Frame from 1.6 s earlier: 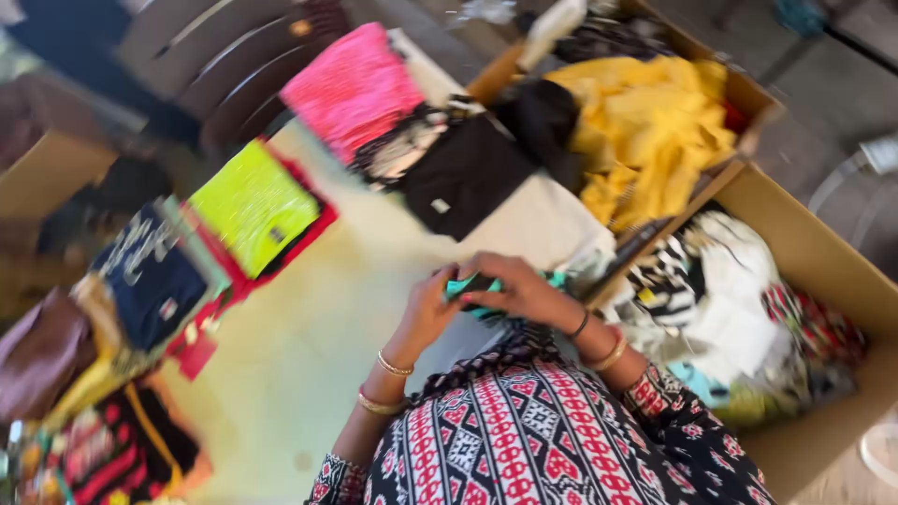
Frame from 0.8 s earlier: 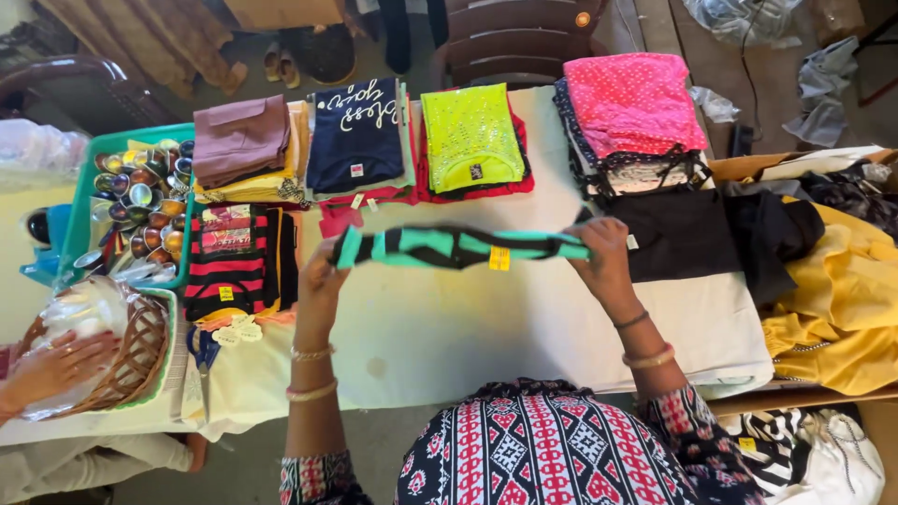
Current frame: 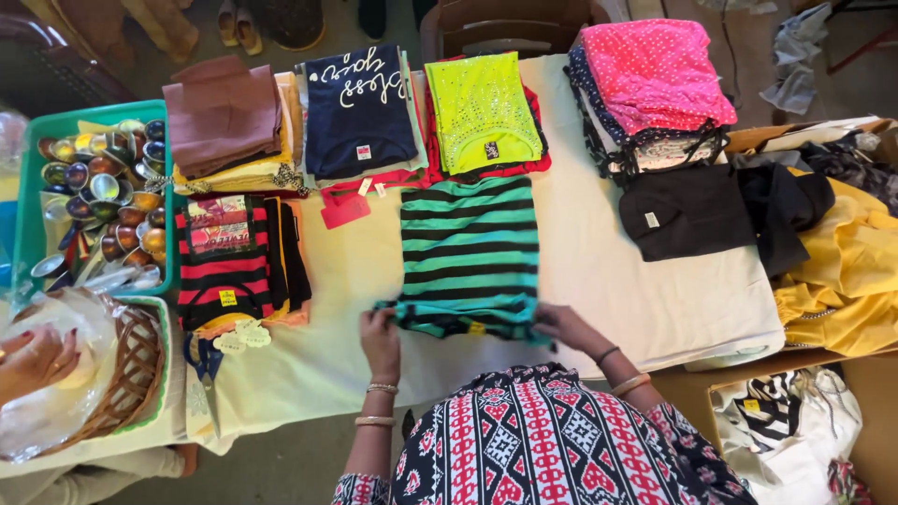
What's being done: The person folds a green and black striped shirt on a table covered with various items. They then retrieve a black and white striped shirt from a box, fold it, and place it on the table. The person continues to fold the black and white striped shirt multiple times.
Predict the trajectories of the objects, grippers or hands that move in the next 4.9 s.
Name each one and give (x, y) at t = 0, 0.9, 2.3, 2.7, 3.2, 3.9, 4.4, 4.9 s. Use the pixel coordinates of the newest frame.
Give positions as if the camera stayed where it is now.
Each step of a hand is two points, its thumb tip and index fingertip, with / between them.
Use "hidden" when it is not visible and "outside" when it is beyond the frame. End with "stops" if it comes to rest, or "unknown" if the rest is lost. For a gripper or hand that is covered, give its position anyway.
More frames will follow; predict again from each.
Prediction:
green and black striped shirt: (469, 267) (457, 319) (470, 226) (486, 219) (490, 262) stops
left hand: (397, 322)/(397, 310) (376, 333)/(389, 318) (362, 229)/(350, 219) (394, 305)/(384, 293) (419, 341)/(418, 334) (403, 324)/(399, 309) (396, 341)/(404, 329) (485, 331)/(475, 298)
right hand: (540, 324)/(540, 315) (543, 272)/(533, 278) (598, 167)/(593, 171) (608, 241)/(607, 220) (591, 289)/(586, 280) (591, 273)/(585, 266) (595, 282)/(588, 275) (510, 319)/(506, 282)

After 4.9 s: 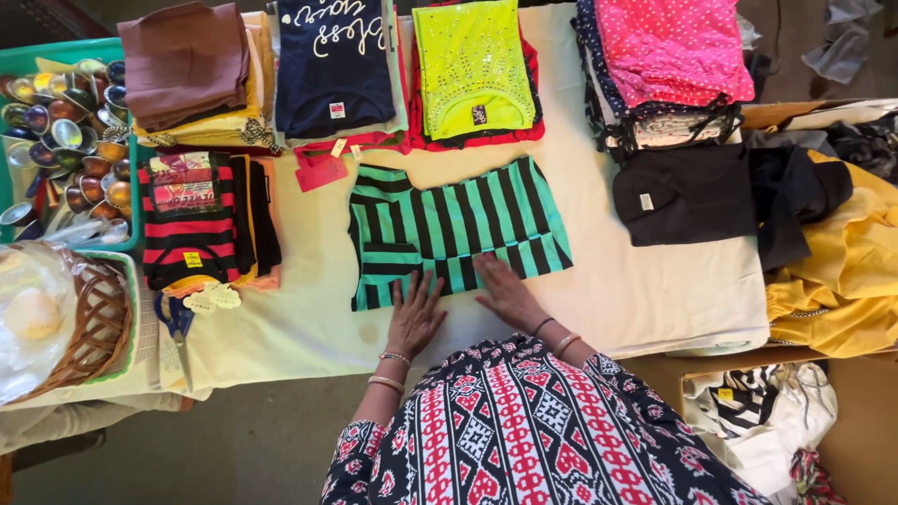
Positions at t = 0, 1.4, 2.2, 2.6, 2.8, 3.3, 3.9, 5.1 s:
green and black striped shirt: (460, 236) (473, 241) (467, 247) (466, 258) (464, 256) (465, 252) (466, 254) (468, 265)
left hand: (446, 309)/(439, 276) (363, 222)/(357, 216) (375, 204)/(371, 200) (374, 278)/(372, 263) (393, 261)/(377, 244) (392, 302)/(389, 297) (366, 239)/(357, 226) (364, 270)/(367, 263)
right hand: (473, 300)/(471, 262) (548, 180)/(556, 170) (531, 184)/(534, 174) (557, 246)/(556, 237) (551, 243)/(551, 217) (551, 239)/(552, 235) (510, 219)/(508, 193) (556, 239)/(551, 232)

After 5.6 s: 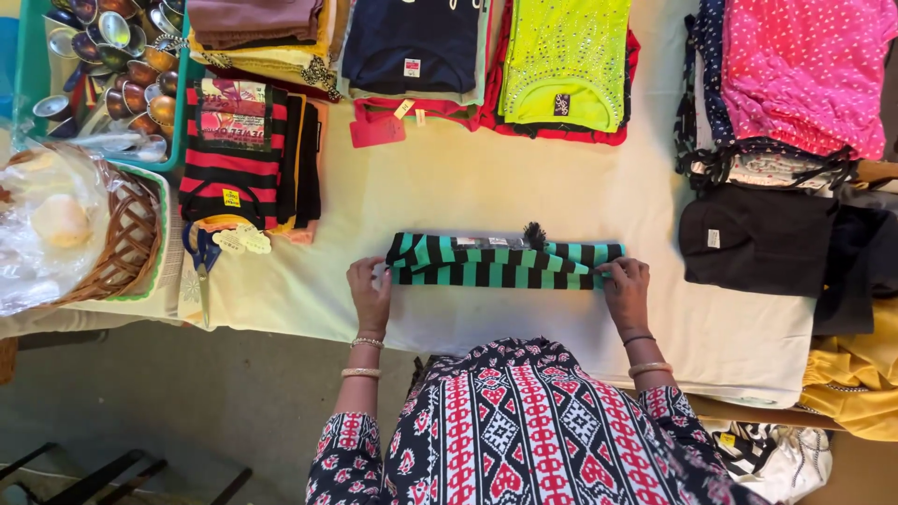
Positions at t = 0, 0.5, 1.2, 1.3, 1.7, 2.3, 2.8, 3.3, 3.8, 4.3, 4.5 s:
green and black striped shirt: (502, 262) (505, 246) (505, 246) (505, 243) (506, 243) (528, 240) (530, 242) (533, 243) (505, 239) (504, 244) (500, 248)
left hand: (389, 271)/(383, 258) (382, 221)/(375, 207) (440, 250)/(422, 217) (416, 255)/(377, 238) (403, 272)/(389, 275) (493, 307)/(502, 295) (483, 335)/(481, 330) (505, 287)/(511, 280) (409, 285)/(389, 269) (444, 252)/(426, 222) (456, 241)/(448, 218)
right hand: (609, 281)/(599, 269) (621, 219)/(627, 206) (570, 243)/(584, 214) (569, 234)/(574, 217) (406, 222)/(403, 182) (528, 211)/(520, 193) (521, 217)/(515, 196) (516, 211)/(508, 204) (482, 180)/(473, 166) (562, 250)/(584, 217) (552, 240)/(571, 209)

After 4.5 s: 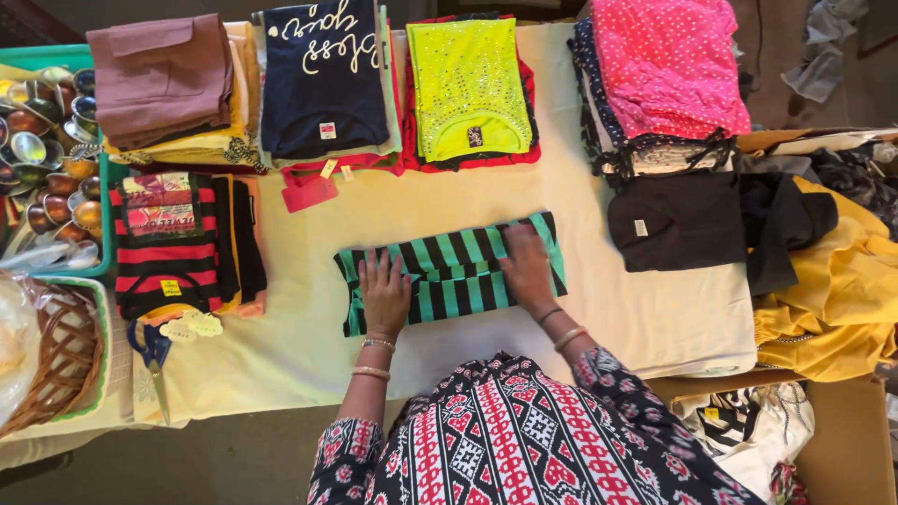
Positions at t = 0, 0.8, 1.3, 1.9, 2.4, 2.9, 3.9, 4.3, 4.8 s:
green and black striped shirt: (450, 275) (454, 268) (451, 269) (451, 269) (451, 271) (410, 281) (401, 281) (400, 287) (400, 277)
left hand: (409, 275)/(397, 255) (412, 270)/(386, 239) (410, 269)/(384, 238) (408, 267)/(382, 237) (404, 280)/(381, 250) (354, 277)/(376, 258) (418, 280)/(407, 249) (374, 270)/(350, 245) (414, 323)/(405, 289)
right hand: (499, 258)/(510, 226) (545, 212)/(562, 210) (535, 246)/(547, 228) (529, 244)/(545, 229) (542, 241)/(542, 233) (389, 269)/(382, 257) (428, 279)/(437, 239) (432, 285)/(441, 246) (447, 272)/(451, 250)

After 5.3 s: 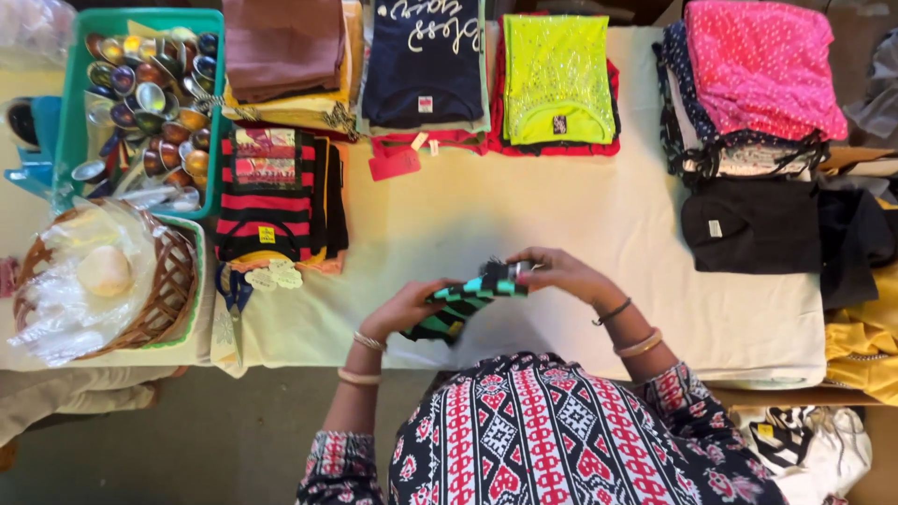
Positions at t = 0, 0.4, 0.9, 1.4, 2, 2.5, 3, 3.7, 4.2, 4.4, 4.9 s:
green and black striped shirt: (463, 299) (468, 303) (464, 291) (396, 270) (269, 199) (259, 196) (260, 193) (281, 193) (283, 187) stops
left hand: (440, 302)/(461, 277) (433, 307)/(438, 285) (425, 310)/(423, 288) (359, 310)/(354, 283) (243, 240)/(225, 216) (312, 254)/(302, 237) (263, 249)/(247, 231) (330, 190)/(299, 152) (332, 188)/(292, 157) (334, 187)/(289, 157) (325, 194)/(278, 168)
right hand: (524, 279)/(509, 257) (515, 261)/(516, 250) (504, 276)/(503, 268) (440, 232)/(437, 221) (312, 177)/(297, 147) (311, 160)/(300, 144) (291, 246)/(282, 204) (334, 289)/(329, 271) (261, 168)/(252, 158) (261, 167)/(251, 156) (297, 156)/(283, 146)

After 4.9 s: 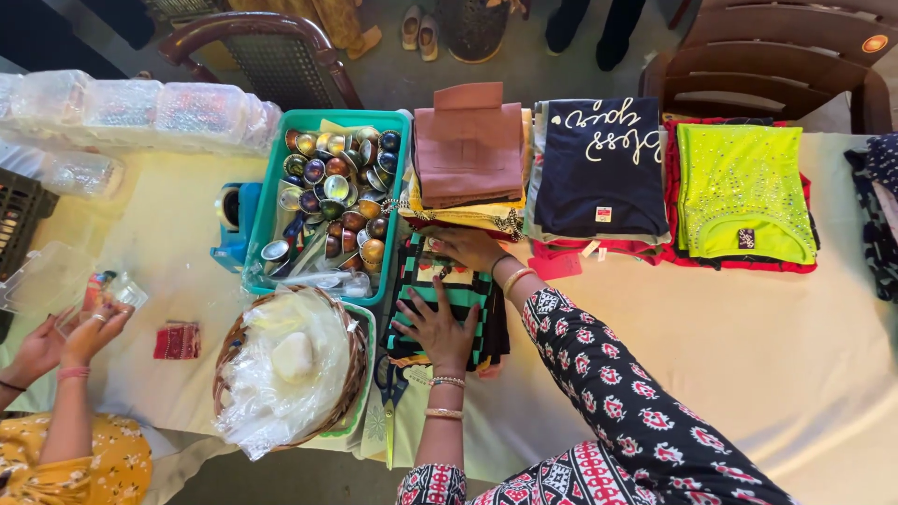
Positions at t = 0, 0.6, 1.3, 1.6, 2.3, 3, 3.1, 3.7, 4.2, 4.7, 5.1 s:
left hand: (477, 303)/(434, 277) (470, 302)/(424, 276) (557, 434)/(544, 401) (529, 452)/(518, 417) (594, 387)/(598, 373) (738, 401)/(748, 410) (754, 401)/(763, 410) (794, 424)/(805, 432) (792, 416)/(800, 422) (863, 452)/(865, 450) (831, 450)/(824, 430)
right hand: (442, 256)/(428, 246) (530, 309)/(529, 281) (743, 451)/(766, 420) outside outside outside (827, 500)/outside (828, 495)/outside outside outside outside

